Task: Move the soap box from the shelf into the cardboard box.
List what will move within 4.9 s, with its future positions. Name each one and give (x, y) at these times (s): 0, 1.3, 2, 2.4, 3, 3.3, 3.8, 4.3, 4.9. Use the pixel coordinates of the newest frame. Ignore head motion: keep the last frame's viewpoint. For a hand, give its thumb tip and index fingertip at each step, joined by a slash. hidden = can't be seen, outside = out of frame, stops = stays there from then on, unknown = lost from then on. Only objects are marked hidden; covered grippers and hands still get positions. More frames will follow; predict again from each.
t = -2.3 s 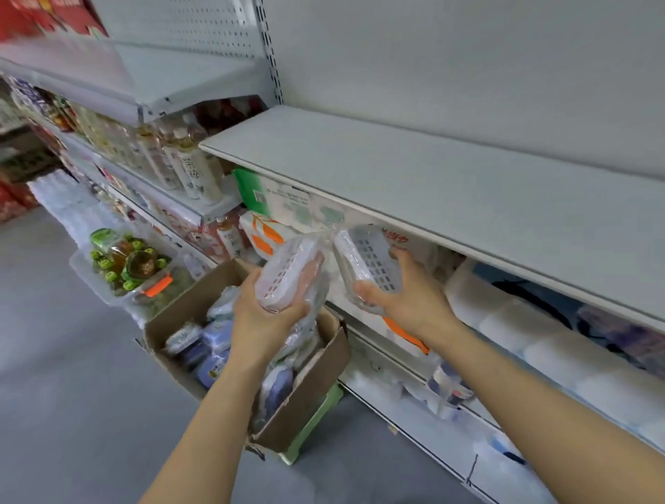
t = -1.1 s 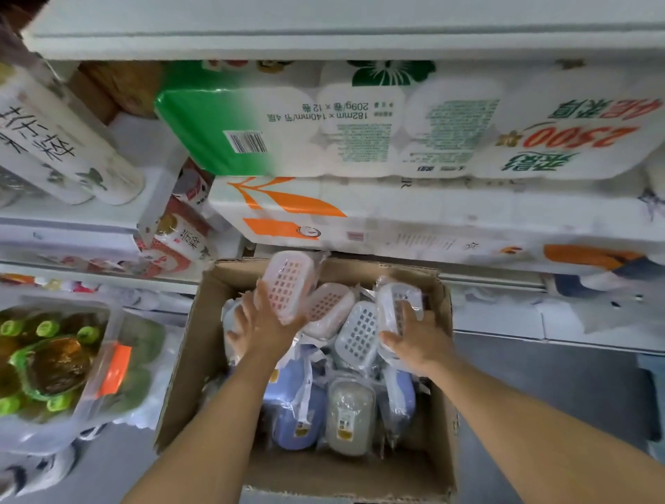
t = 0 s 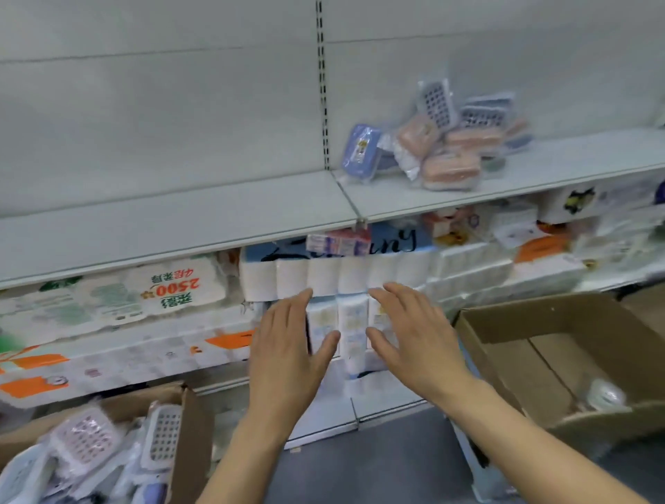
blue soap box: (436, 104) (436, 104) (453, 99) (501, 81) (466, 140) (314, 199) (79, 328) outside outside
stack of two blue soap boxes: (485, 112) (485, 112) (487, 115) (557, 97) (521, 130) (382, 180) (183, 283) (68, 367) (66, 484)
left hand: (336, 328)/(309, 293) (474, 107)/(449, 84) (454, 110)/(450, 109) (507, 94)/(500, 96) (483, 154)/(476, 155) (327, 218)/(317, 221) (74, 345)/(66, 357) outside outside
right hand: (371, 330)/(373, 298) (519, 119)/(541, 82) (489, 124)/(507, 98) (555, 108)/(579, 78) (527, 144)/(547, 98) (396, 190)/(407, 137) (198, 290)/(199, 239) (73, 364)/(71, 321) (60, 478)/(87, 429)

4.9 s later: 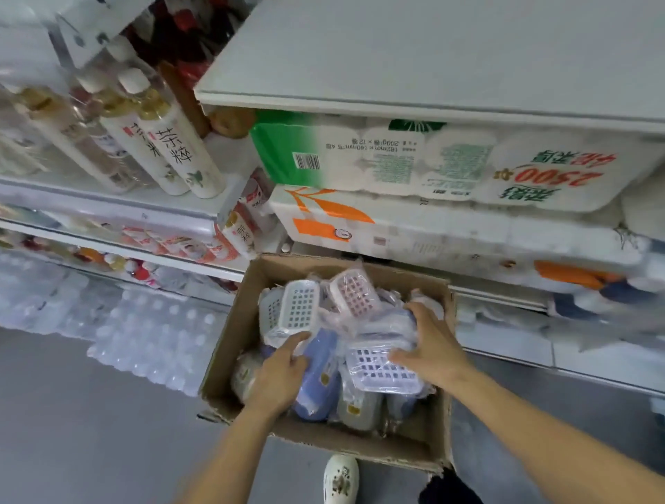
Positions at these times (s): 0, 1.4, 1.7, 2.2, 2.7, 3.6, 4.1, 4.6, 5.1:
stack of two blue soap boxes: (382, 355) hidden hidden hidden hidden hidden hidden hidden (398, 393)
pink soap box: outside outside outside outside outside hidden hidden outside (401, 328)
pink soap box: outside outside outside outside outside hidden hidden hidden (558, 265)
left hand: (304, 354)/(309, 334) outside unknown
right hand: (387, 354)/(400, 309) outside unknown

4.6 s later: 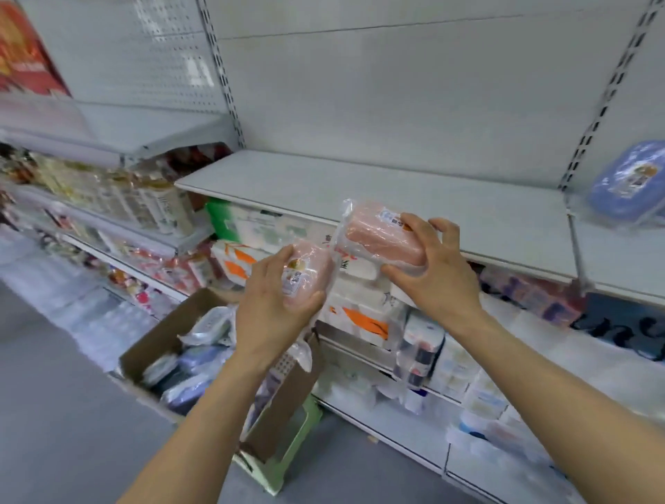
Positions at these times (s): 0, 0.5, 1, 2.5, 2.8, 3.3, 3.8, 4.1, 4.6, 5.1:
pink soap box: (306, 272) (205, 293) (171, 312) (179, 335) stops
pink soap box: (382, 236) (247, 261) (217, 284) (209, 305) stops
left hand: (321, 290)/(292, 245) (213, 300)/(196, 274) (180, 306)/(163, 302) (297, 305)/(305, 272) (479, 377)/(487, 311) outside outside outside outside outside
right hand: (385, 265)/(404, 217) (243, 275)/(257, 244) (213, 290)/(223, 268) (336, 318)/(355, 295) (578, 425)/(629, 383) outside outside outside outside outside

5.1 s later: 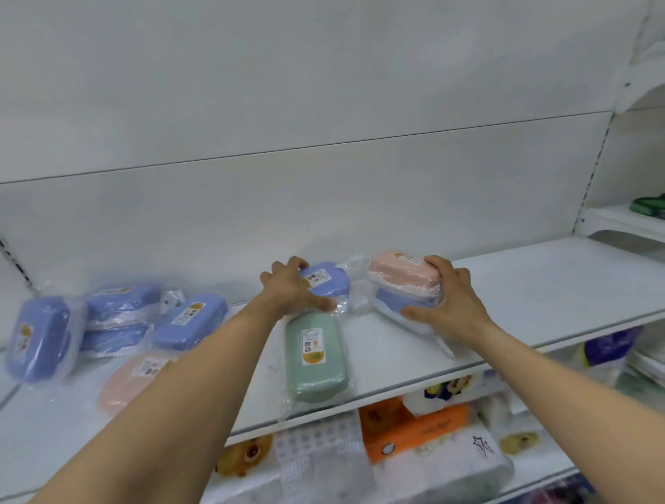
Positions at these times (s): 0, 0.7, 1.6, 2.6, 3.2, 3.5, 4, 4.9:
blue soap box: (321, 282) (310, 287) outside outside hidden outside outside outside
stacked pink and blue soap boxes: (406, 288) (416, 292) outside outside outside outside hidden hidden
left hand: (335, 303)/(306, 266) (323, 302)/(292, 280) outside unknown
right hand: (404, 310)/(425, 260) (412, 316)/(434, 267) outside outside outside outside outside outside

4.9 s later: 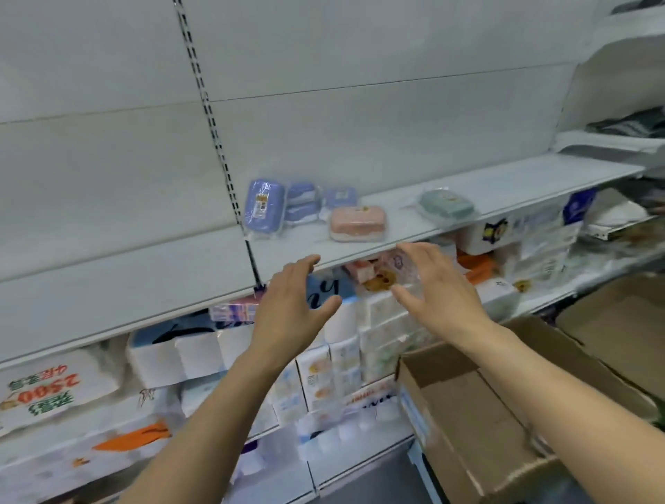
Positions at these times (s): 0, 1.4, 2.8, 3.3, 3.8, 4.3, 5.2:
pink soap box: (357, 222) (362, 238) outside outside stops
green soap box: (446, 205) (414, 215) outside outside stops
left hand: (338, 295)/(318, 252) (380, 255)/(332, 227) outside outside outside (247, 225)/(219, 198) (286, 222)/(239, 191)
right hand: (393, 284)/(399, 241) (411, 228)/(418, 197) outside outside (39, 360)/(32, 332) (287, 213)/(284, 186) (340, 205)/(342, 196)

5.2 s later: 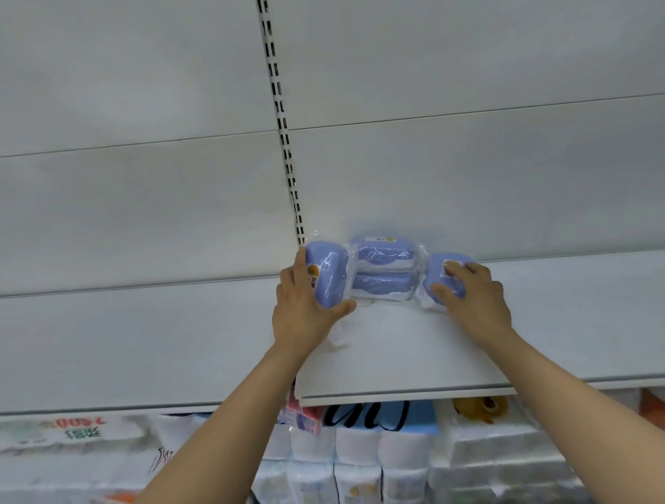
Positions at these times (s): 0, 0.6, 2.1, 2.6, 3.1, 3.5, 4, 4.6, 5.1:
blue soap box: (326, 272) (327, 286) outside outside outside outside hidden hidden hidden
blue soap box: (447, 276) (456, 279) outside outside outside outside hidden hidden hidden
blue soap box: (383, 253) (383, 253) (383, 253) (383, 253) (383, 253) (383, 253) (383, 253) (383, 253) (330, 275)
blue soap box: (382, 284) (382, 284) (382, 284) (382, 284) (382, 284) (382, 284) (382, 284) (382, 284) (372, 293)
left hand: (354, 302)/(301, 248) (359, 319)/(299, 259) outside outside outside outside (239, 392)/(206, 324) (344, 281)/(351, 216) (333, 303)/(321, 255)
right hand: (440, 285)/(446, 269) (453, 285)/(449, 272) outside outside outside outside (308, 366)/(310, 317) (374, 299)/(414, 234) (357, 310)/(394, 241)

